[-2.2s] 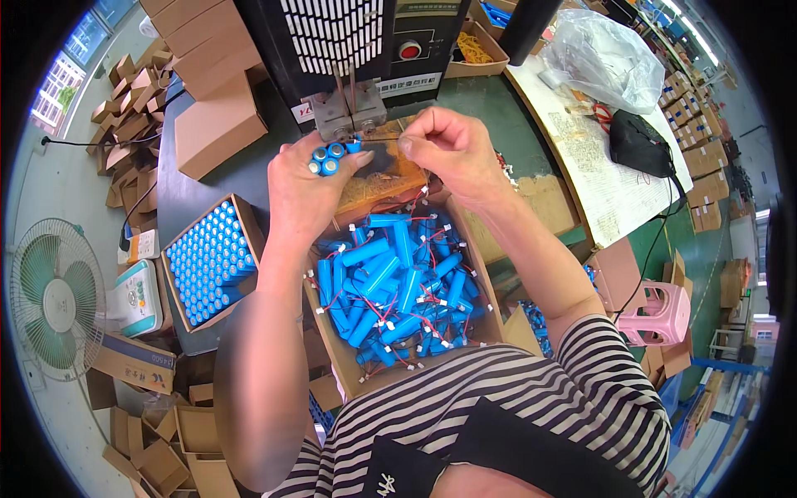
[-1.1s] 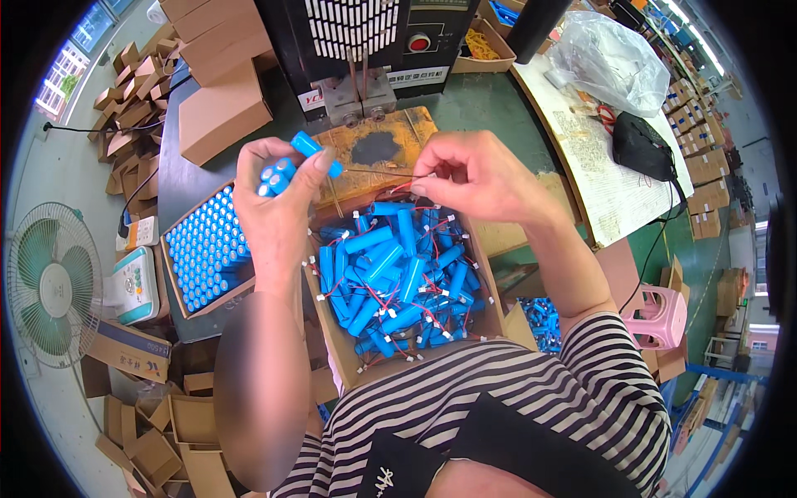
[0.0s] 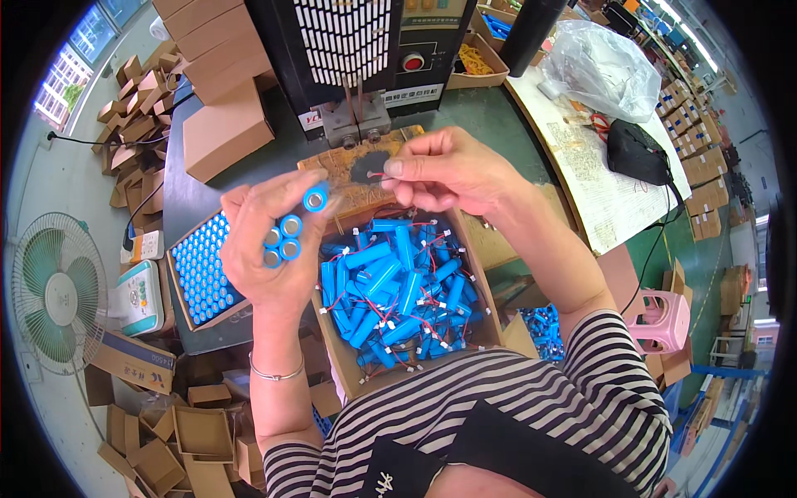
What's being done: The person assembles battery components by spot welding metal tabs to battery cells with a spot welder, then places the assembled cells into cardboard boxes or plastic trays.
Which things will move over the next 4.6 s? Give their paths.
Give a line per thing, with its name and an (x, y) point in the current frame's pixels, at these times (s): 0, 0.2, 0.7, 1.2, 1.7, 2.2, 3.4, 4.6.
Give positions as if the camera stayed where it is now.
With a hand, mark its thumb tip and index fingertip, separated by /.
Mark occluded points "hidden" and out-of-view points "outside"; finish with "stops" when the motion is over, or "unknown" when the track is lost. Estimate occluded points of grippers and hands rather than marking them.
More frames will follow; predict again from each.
bunch of blue battery cells: (288, 232) (310, 196) (333, 167) (330, 173) (322, 198) (320, 190) (331, 167) (336, 165)
red and black connector wire: (380, 177) (375, 158) (375, 147) (392, 156) hidden hidden hidden hidden
red and black connector wire: hidden hidden hidden hidden hidden (514, 153) (393, 144) (379, 149)
left hand: (329, 198)/(313, 177) (347, 192)/(330, 172) (366, 164)/(340, 167) (363, 179)/(345, 172) (359, 198)/(358, 174) (355, 182)/(344, 165) (366, 166)/(352, 150) (365, 167)/(346, 149)
right hand: (391, 164)/(390, 182) (382, 154)/(382, 157) (375, 146)/(379, 151) (402, 137)/(397, 139) (499, 164)/(503, 165) (532, 154)/(527, 148) (407, 142)/(408, 145) (382, 137)/(398, 148)

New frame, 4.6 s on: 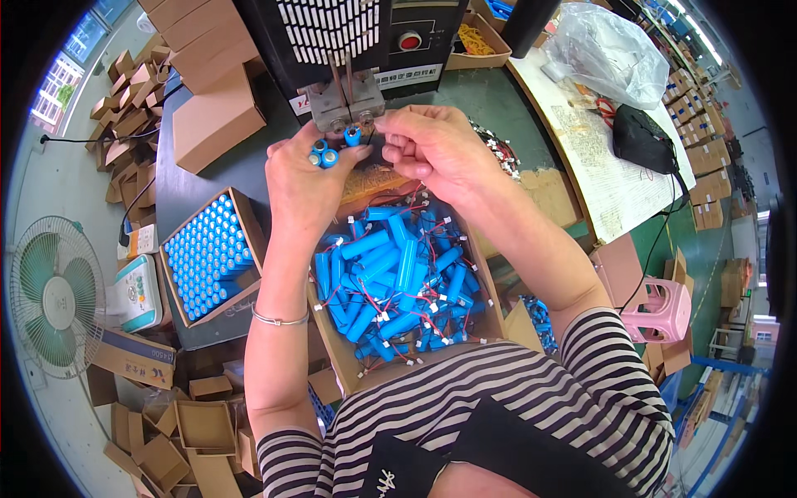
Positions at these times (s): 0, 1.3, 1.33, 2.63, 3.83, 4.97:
bunch of blue battery cells: (329, 151) (309, 186) (309, 183) (321, 179) (332, 149) (317, 170)
red and black connector wire: hidden (511, 150) (511, 150) (487, 135) (389, 128) (364, 147)
left hand: (360, 152)/(340, 134) (351, 188)/(344, 168) (348, 182)/(342, 163) (346, 174)/(339, 154) (361, 151)/(341, 152) (345, 167)/(333, 146)
right hand: (377, 120)/(395, 132) (520, 136)/(516, 137) (518, 142)/(516, 144) (507, 137)/(503, 137) (405, 128)/(414, 134) (378, 147)/(378, 144)

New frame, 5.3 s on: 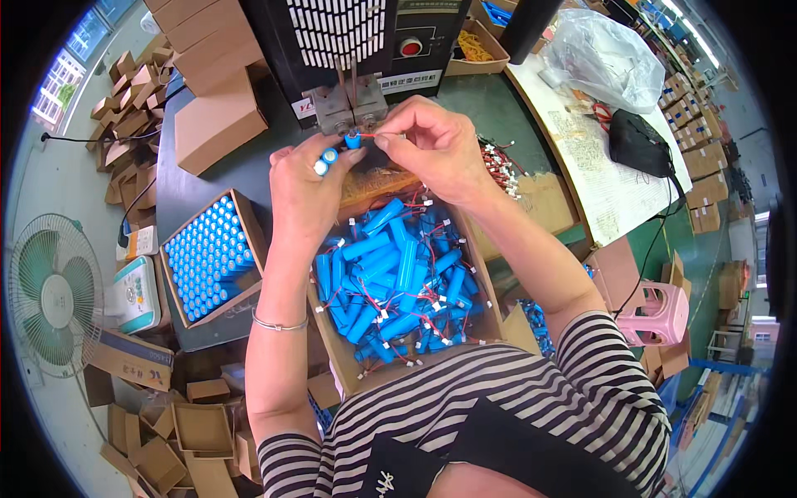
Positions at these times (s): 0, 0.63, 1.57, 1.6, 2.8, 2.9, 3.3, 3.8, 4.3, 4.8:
bunch of blue battery cells: (333, 154) (308, 204) (333, 174) (332, 173) (335, 154) (331, 168) (318, 169) (334, 151) (322, 170) (293, 181)
red and black connector wire: hidden hidden (419, 157) (411, 157) (387, 136) (388, 134) (366, 143) (365, 138) (378, 158) hidden
left hand: (356, 154)/(341, 144) (356, 192)/(352, 185) (351, 172)/(349, 149) (352, 172)/(349, 150) (353, 155)/(342, 136) (344, 166)/(331, 144) (338, 164)/(327, 148) (350, 150)/(344, 139) (346, 176)/(342, 158) (323, 166)/(322, 158)
right hand: (381, 142)/(380, 139) (484, 108)/(473, 101) (451, 161)/(450, 162) (442, 163)/(442, 164) (403, 141)/(404, 144) (400, 137)/(401, 140) (375, 151)/(378, 153) (369, 145)/(373, 147) (411, 115)/(399, 121) (520, 165)/(522, 162)

